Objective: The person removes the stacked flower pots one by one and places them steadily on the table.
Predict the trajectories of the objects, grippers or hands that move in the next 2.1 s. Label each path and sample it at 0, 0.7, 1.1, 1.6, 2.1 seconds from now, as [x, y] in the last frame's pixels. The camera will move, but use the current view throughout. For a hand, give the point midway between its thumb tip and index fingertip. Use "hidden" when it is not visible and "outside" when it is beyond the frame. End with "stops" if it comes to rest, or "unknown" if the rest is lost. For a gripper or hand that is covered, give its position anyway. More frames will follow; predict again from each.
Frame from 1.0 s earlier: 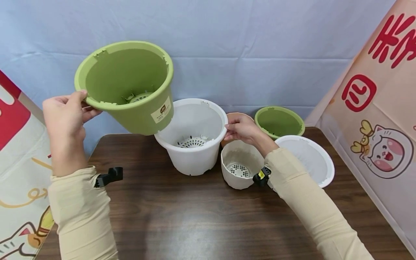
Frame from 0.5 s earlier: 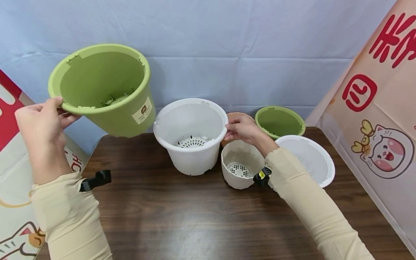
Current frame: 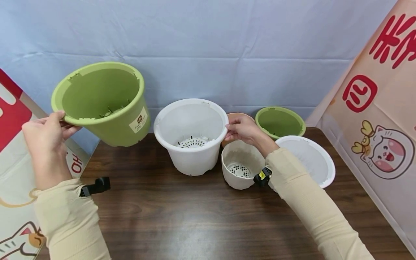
large green flower pot with label: [104, 103] [118, 128] [122, 135] [126, 139] [129, 141]
left hand: [71, 111] [90, 135] [97, 141] [104, 145] [107, 146]

